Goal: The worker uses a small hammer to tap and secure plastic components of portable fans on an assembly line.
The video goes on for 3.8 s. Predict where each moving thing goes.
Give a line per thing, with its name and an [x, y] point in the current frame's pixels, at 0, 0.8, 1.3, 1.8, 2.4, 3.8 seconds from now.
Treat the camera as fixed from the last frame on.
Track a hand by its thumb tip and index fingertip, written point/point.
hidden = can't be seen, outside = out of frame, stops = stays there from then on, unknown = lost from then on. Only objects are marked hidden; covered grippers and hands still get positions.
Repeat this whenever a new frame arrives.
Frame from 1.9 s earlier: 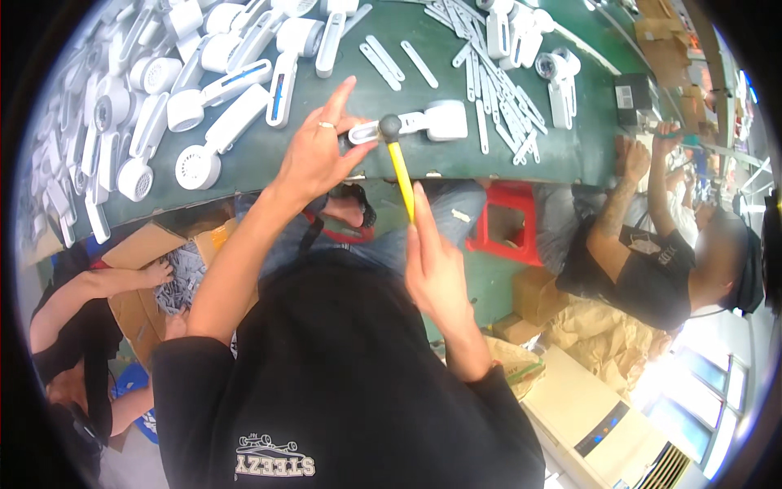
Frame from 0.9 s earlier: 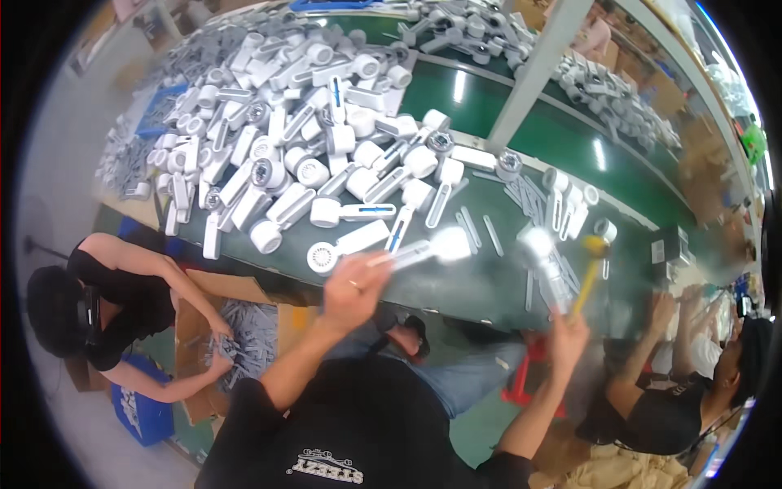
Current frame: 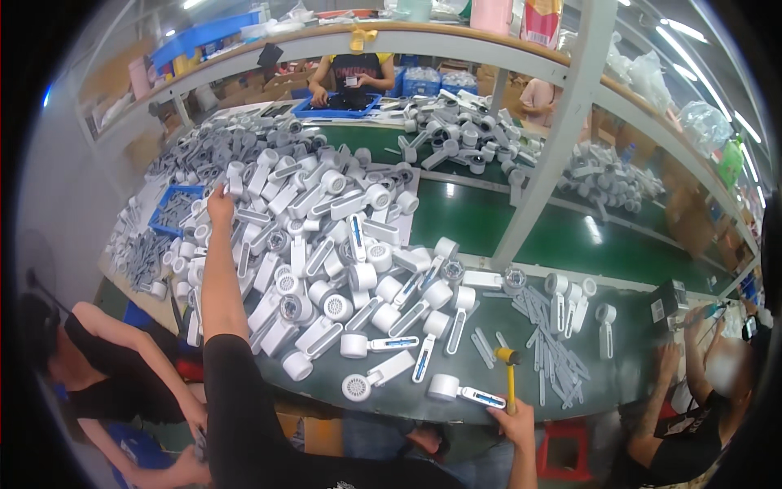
yellow-handled mallet: [511, 385] [540, 381] [538, 381] stops
left hand: [223, 192]/[216, 181] [504, 298]/[503, 298] [522, 310]/[524, 300] [503, 336]/[507, 326] [511, 317]/[514, 306] [499, 304]/[500, 301]
right hand: [489, 410]/[493, 400] [511, 390]/[514, 377] [511, 390]/[510, 382] stops

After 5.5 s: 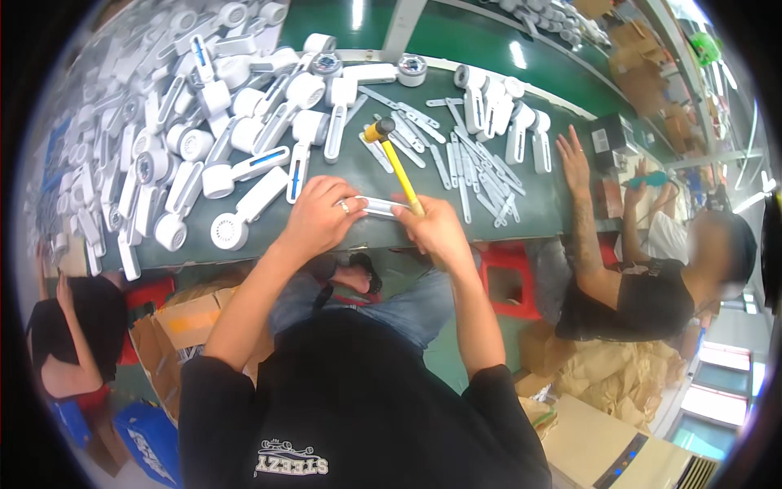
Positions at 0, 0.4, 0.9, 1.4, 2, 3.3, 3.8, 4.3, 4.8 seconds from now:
yellow-handled mallet: [401, 174] [419, 180] [443, 240] [424, 244] [434, 237] [533, 181] [588, 156] [443, 187] [430, 187]
white handheld fan: [369, 205] [369, 206] [376, 204] [382, 207] [390, 205] [395, 201] [154, 145] [81, 96] [94, 81]
white handheld fan: [541, 138] [541, 138] [541, 138] [541, 138] [541, 138] [541, 138] [561, 142] [386, 191] [372, 192]
left hand: [363, 213]/[365, 204] [373, 215]/[384, 200] [376, 214]/[385, 203] [375, 213]/[385, 201] [363, 226]/[372, 209] [353, 225]/[362, 208] [152, 203]/[135, 187] [81, 101]/[76, 107] [107, 83]/[104, 79]
right hand: [396, 208]/[395, 199] [396, 207]/[391, 204] [442, 280]/[446, 251] [430, 280]/[434, 252] [438, 285]/[444, 255] [506, 211]/[529, 195] [561, 169]/[562, 181] [421, 219]/[426, 213] [417, 222]/[423, 219]

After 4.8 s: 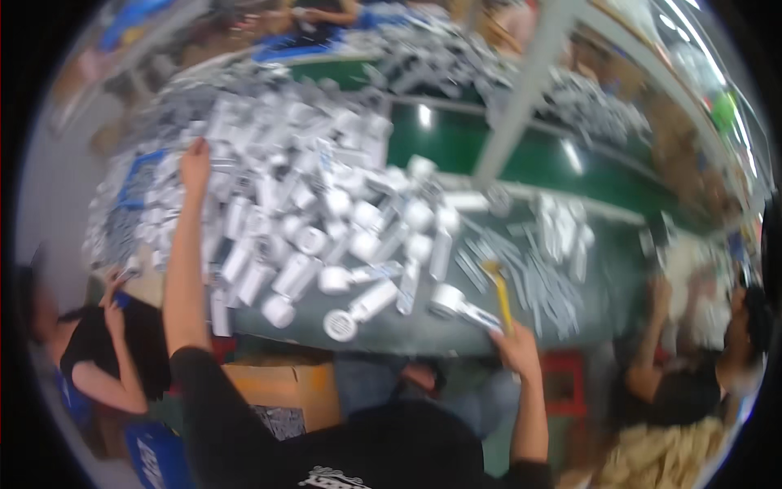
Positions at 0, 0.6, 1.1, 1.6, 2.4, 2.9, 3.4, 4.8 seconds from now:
yellow-handled mallet: [503, 303] [539, 302] [528, 302] [504, 285] [500, 289] [517, 348] [502, 349] [498, 358]
white handheld fan: [464, 309] [484, 320] [484, 320] [461, 317] [471, 316] [475, 318] [475, 317] [487, 334]
gray plastic cover strip: hidden [481, 232] [491, 298] [473, 312] [475, 315] [481, 315] [481, 315] [469, 329]
left hand: [211, 142]/[206, 135] [464, 224]/[473, 221] [478, 291]/[472, 282] [452, 321]/[458, 290] [463, 320]/[477, 312] [462, 317]/[477, 312] [463, 318]/[475, 312] [453, 339]/[466, 328]
right hand: [491, 333]/[495, 330] [511, 317]/[512, 306] [503, 324]/[501, 311] [489, 315]/[486, 315] [483, 316]/[479, 316] [514, 381]/[516, 358] [505, 384]/[510, 361] [500, 399]/[508, 372]

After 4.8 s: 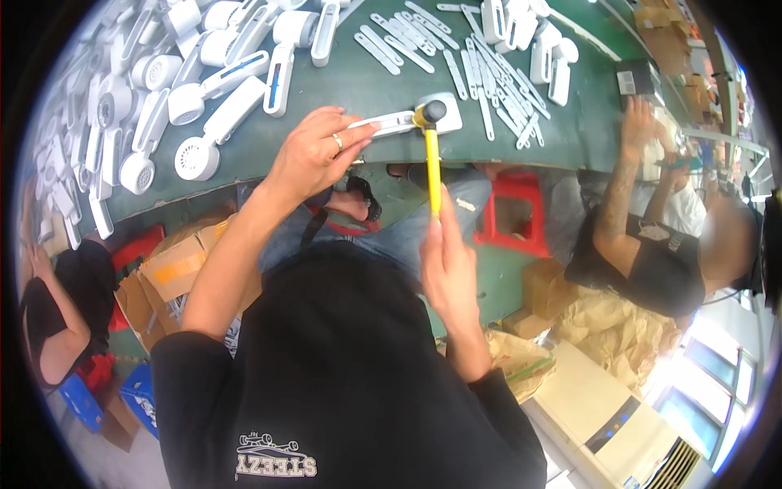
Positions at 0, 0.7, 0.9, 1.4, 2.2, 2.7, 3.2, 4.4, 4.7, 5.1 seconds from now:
yellow-handled mallet: [434, 165] [582, 83] [586, 75] [454, 81] [441, 90] [498, 86] [489, 87] [391, 65] [381, 69] [410, 64]
white handheld fan: [406, 121] [413, 116] [392, 121] [82, 79] hidden hidden hidden hidden hidden hidden
white handheld fan: [562, 70] [577, 70] [568, 64] [372, 109] [363, 98] [359, 91] [359, 91] [351, 89] [365, 96] [371, 96]
gray plastic cover strip: hidden hidden hidden hidden hidden hidden [389, 27] [374, 92] [380, 97] [384, 99]
left hand: [364, 140]/[379, 121] [365, 139]/[375, 107] [351, 144]/[364, 128] [83, 130]/[74, 126] unknown
right hand: [442, 229]/[451, 187] [554, 97]/[568, 105] [564, 89]/[567, 100] [449, 118]/[460, 136] [428, 133]/[429, 136] [458, 108]/[458, 98] [454, 110]/[453, 99] [399, 102]/[400, 94] [400, 105]/[402, 100] [397, 101]/[396, 103]

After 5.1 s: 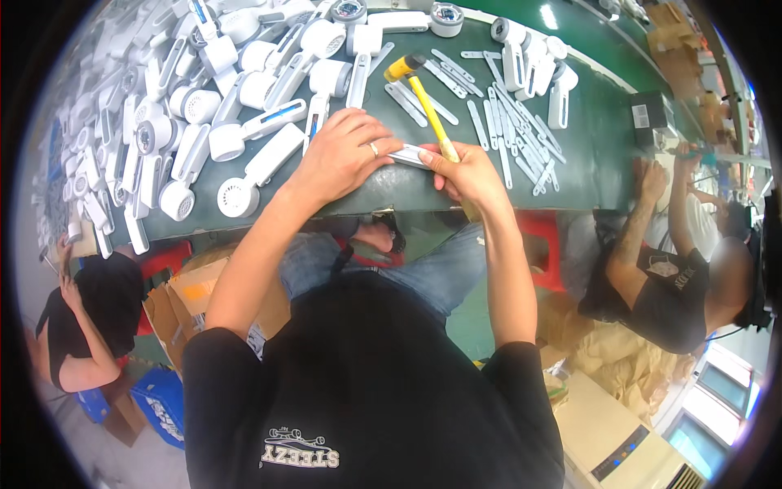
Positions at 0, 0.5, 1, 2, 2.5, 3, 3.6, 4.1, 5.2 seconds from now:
yellow-handled mallet: [433, 119] [443, 120] [483, 155] [457, 196] [496, 209] [482, 193] [428, 189] [583, 139] [462, 152]
white handheld fan: [397, 152] [397, 150] [399, 149] [408, 148] [434, 171] [430, 152] [423, 150] [424, 154] [76, 103]
white handheld fan: hidden hidden hidden hidden hidden [581, 112] [581, 112] [581, 112] [396, 159]
gray plastic cover strip: [409, 153] [414, 154] [422, 153] [421, 150] [414, 186] [412, 151] [391, 153] [401, 158] hidden
left hand: [388, 160]/[397, 148] [394, 160]/[409, 149] [396, 159]/[415, 150] [403, 158]/[417, 149] [403, 207]/[419, 181] [387, 166]/[403, 153] [387, 166]/[379, 113] [379, 175]/[389, 144] [77, 110]/[68, 119]
right hand: [421, 156]/[420, 155] [421, 152]/[419, 151] [478, 193]/[474, 169] [463, 244]/[469, 212] [489, 260]/[494, 225] [464, 255]/[479, 215] [437, 247]/[448, 209] [556, 162]/[584, 154] [443, 189]/[447, 178]

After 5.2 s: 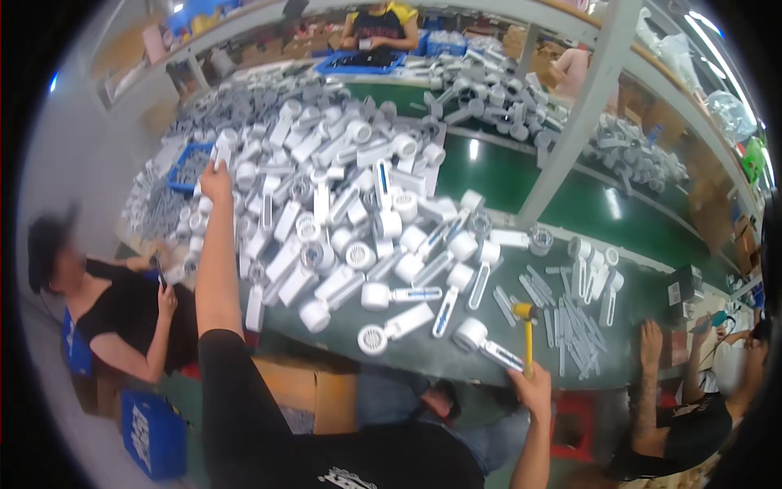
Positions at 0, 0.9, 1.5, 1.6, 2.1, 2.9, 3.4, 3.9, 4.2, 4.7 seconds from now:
yellow-handled mallet: [529, 344] [569, 351] [557, 340] [555, 337] [556, 335] [510, 327] [522, 327] [540, 361] [517, 385] [520, 386]
gray plastic cover strip: hidden hidden [532, 275] [523, 268] [514, 323] [488, 344] [496, 348] [504, 351] stops
left hand: [224, 159]/[211, 159] [486, 277]/[478, 275] [522, 269]/[524, 265] [517, 266]/[518, 261] [517, 332]/[509, 330] [477, 349]/[488, 327] [484, 350]/[490, 343] [481, 348]/[497, 348] stops
right hand: [510, 370]/[514, 362] [540, 356]/[540, 344] [530, 351]/[531, 341] [529, 350]/[530, 340] [524, 352]/[524, 338] [500, 353]/[500, 347] [503, 350]/[502, 350] [530, 393]/[537, 372] [514, 420]/[527, 395] [512, 423]/[524, 401]

